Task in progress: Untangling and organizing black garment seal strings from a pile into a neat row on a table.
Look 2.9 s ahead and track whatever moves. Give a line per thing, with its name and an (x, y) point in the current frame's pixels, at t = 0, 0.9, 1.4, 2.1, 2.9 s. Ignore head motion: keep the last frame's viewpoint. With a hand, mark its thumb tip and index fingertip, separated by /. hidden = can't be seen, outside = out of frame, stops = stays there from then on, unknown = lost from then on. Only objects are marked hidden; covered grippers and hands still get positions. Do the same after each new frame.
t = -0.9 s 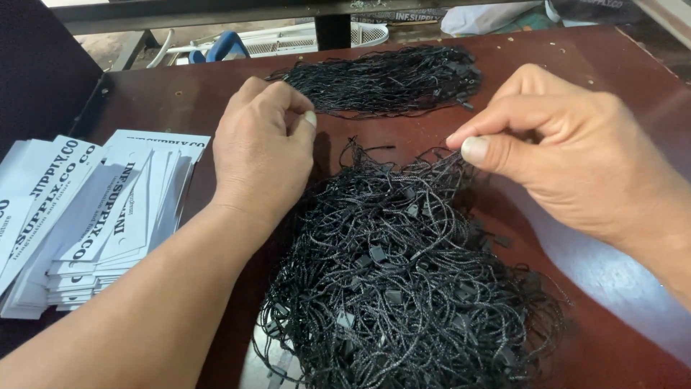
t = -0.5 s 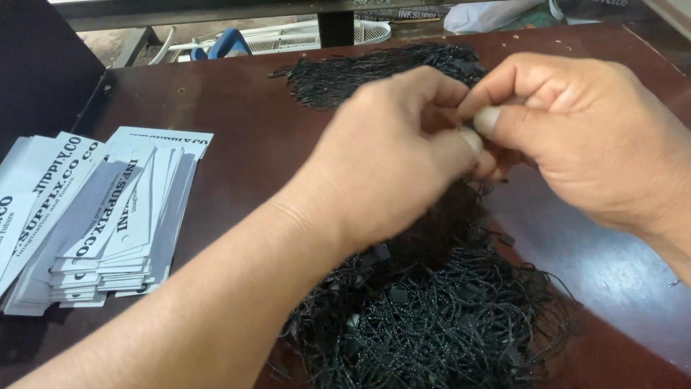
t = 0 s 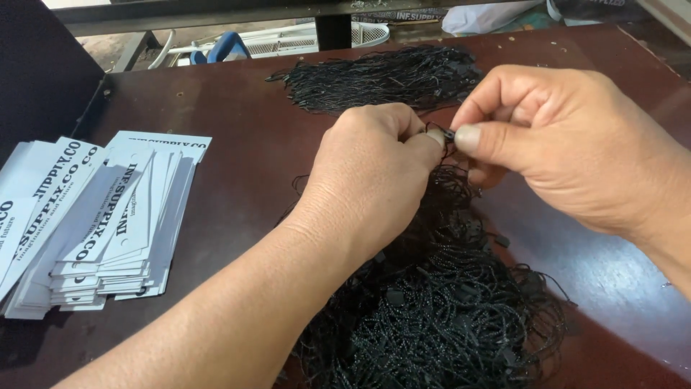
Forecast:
black garment seal string: (443, 135) (474, 117) (446, 128) (474, 135) (452, 112)
left hand: (436, 136)/(413, 170) (455, 145)/(465, 161) (401, 127)/(422, 159) (476, 124)/(464, 146) (439, 107)/(447, 136)
right hand: (455, 135)/(455, 137) (473, 85)/(476, 90) (488, 120)/(464, 112) (473, 109)/(464, 99) (460, 127)/(450, 103)

